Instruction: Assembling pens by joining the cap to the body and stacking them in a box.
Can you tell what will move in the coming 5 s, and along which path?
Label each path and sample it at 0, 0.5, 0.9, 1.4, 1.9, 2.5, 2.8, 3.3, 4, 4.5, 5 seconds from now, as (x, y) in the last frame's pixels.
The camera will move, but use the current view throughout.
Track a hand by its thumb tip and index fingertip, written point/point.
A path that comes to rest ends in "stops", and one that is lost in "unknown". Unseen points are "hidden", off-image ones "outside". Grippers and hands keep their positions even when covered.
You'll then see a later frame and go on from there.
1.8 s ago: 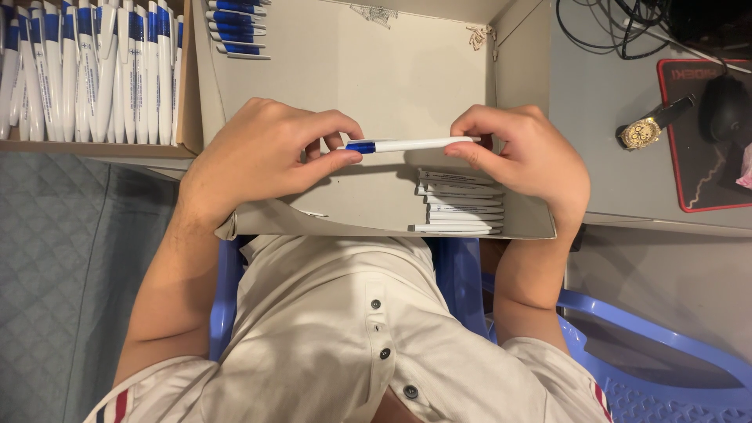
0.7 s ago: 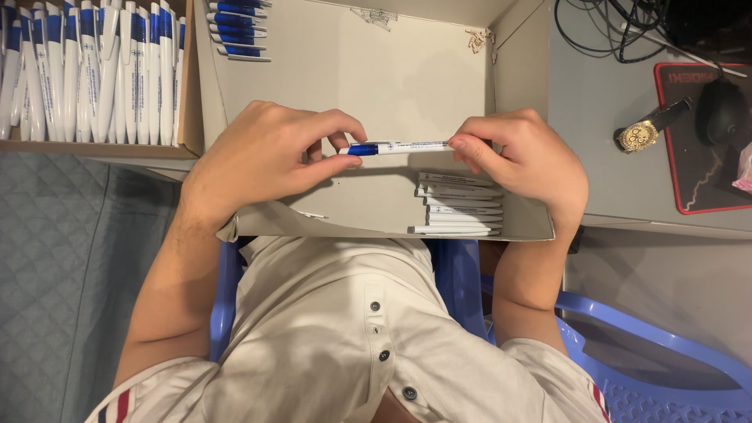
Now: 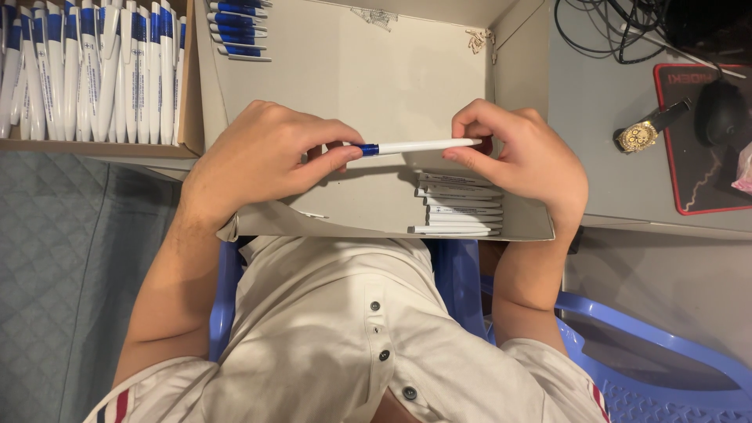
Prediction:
white pen barrel: (428, 145) (438, 160) (435, 151) (440, 143) (440, 138) (427, 145) stops
blue pen cap with white clip: (364, 149) (389, 185) (375, 173) (376, 164) (366, 153) (358, 150) stops
left hand: (354, 150)/(358, 150) (358, 173)/(360, 149) (358, 183)/(361, 148) (356, 172)/(367, 149) (354, 174)/(369, 146) (357, 160)/(361, 148) (356, 158)/(359, 147) (359, 173)/(365, 147) (354, 152)/(363, 147) stops
right hand: (449, 150)/(462, 143) (448, 147)/(456, 162) (457, 139)/(455, 150) (464, 130)/(451, 139) (471, 123)/(469, 147) (454, 141)/(460, 162) (450, 148)/(459, 146) (452, 144)/(455, 157) (450, 148)/(455, 142) (456, 141)/(457, 150) (457, 142)/(450, 140)

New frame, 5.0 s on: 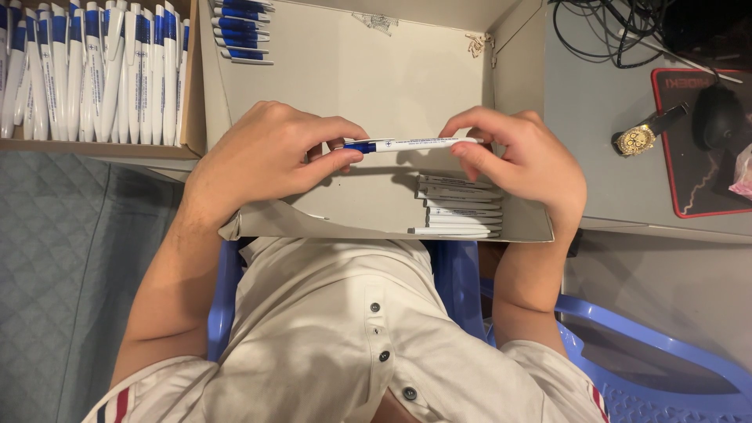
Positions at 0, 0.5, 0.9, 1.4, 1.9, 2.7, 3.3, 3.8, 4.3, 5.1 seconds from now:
white pen barrel: (428, 143) (429, 144) (432, 140) (451, 126) (477, 108) (454, 123) (452, 125) (460, 116) (470, 109) (469, 218)
blue pen cap with white clip: (361, 147) (361, 146) (362, 141) (343, 115) (333, 103) (312, 120) (312, 129) (312, 127) (310, 120) (311, 118)
thin white ink refill: hidden hidden hidden (385, 121) (392, 102) (367, 126) (375, 138) (375, 131) (375, 112) (374, 106)
small metal spring: hidden hidden hidden hidden hidden hidden hidden (396, 124) (392, 101) (391, 92)
left hand: (356, 153)/(363, 148) (355, 152)/(362, 149) (355, 149)/(361, 140) (335, 126)/(342, 111) (329, 117)/(327, 96) (350, 134)/(317, 125) (349, 143)/(317, 136) (345, 140)/(318, 139) (344, 132)/(330, 133) (344, 127)/(332, 129)
right hand: (457, 145)/(450, 142) (452, 148)/(453, 142) (460, 140)/(450, 144) (473, 129)/(469, 133) (501, 109)/(494, 119) (476, 124)/(473, 131) (473, 122)/(469, 131) (485, 110)/(477, 124) (494, 102)/(485, 116) (480, 222)/(479, 216)

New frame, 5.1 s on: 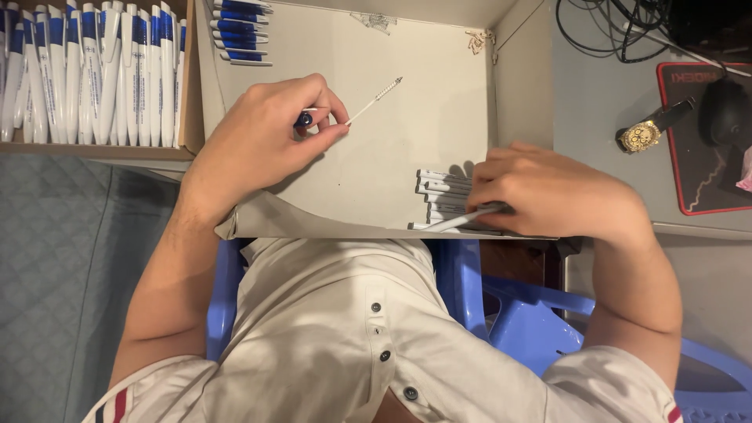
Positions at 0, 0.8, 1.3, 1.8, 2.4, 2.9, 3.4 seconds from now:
blue pen cap with white clip: (305, 119) (309, 136) (305, 156) (305, 177) (321, 130) (333, 120) (341, 119)
thin white ink refill: (369, 106) (358, 144) (320, 170) (310, 212) (301, 214) stops
small metal spring: (387, 90) (380, 139) hidden hidden hidden hidden hidden
left hand: (340, 127)/(327, 129) (328, 153)/(313, 148) (275, 154)/(273, 168) (279, 193)/(273, 194) (310, 139)/(316, 129) (312, 122)/(343, 113) (294, 110)/(298, 108)
right hand: (478, 221)/(478, 215) (403, 137)/(405, 138) (433, 62)/(428, 69) (406, 23)/(408, 30) (392, 173)/(396, 165) (370, 159)/(366, 168) (360, 152)/(355, 168)

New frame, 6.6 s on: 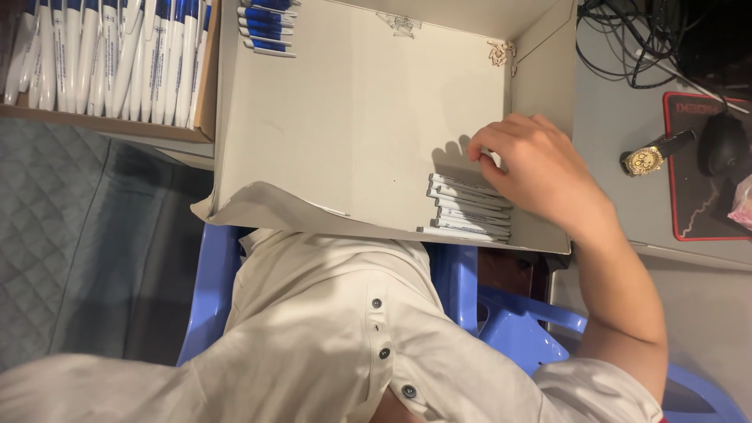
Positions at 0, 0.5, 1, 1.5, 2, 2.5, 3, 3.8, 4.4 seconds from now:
white pen with blue cap: hidden hidden (269, 7) (403, 142) (416, 152) (420, 142) (422, 139) (427, 141) (428, 148)
right hand: (488, 158)/(481, 160) (487, 164)/(478, 165) (474, 156)/(468, 153) (463, 174)/(464, 172) (454, 181)/(453, 169) (470, 159)/(467, 165) (480, 149)/(478, 165) (488, 142)/(483, 177) (491, 139)/(480, 181)

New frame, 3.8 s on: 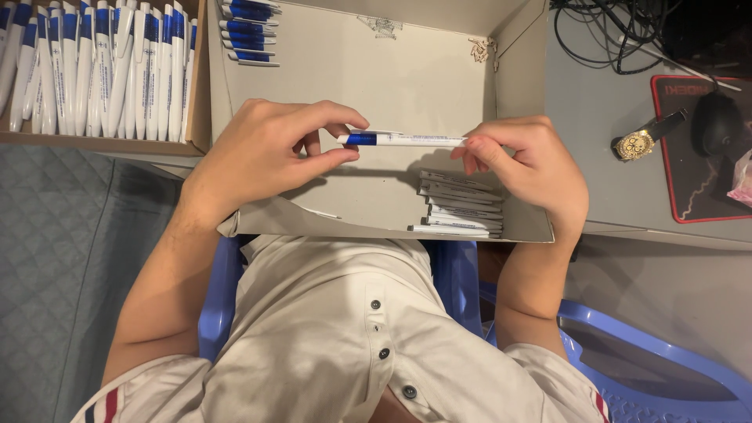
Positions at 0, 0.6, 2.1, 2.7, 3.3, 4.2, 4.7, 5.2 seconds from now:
white pen with blue cap: (409, 140) (411, 147) (406, 162) (406, 161) (408, 152) stops
left hand: (354, 156)/(360, 131) (356, 157)/(359, 143) (355, 166)/(343, 180) (353, 163)/(327, 180) (355, 147)/(342, 167) (357, 158)/(354, 155) (361, 169)/(360, 150) (358, 164)/(356, 148)
right hand: (469, 137)/(469, 172) (472, 134)/(467, 177) (467, 147)/(493, 179) (468, 146)/(493, 179) (473, 142)/(490, 173) (460, 152)/(463, 166) (456, 154)/(461, 161) (464, 145)/(468, 173)

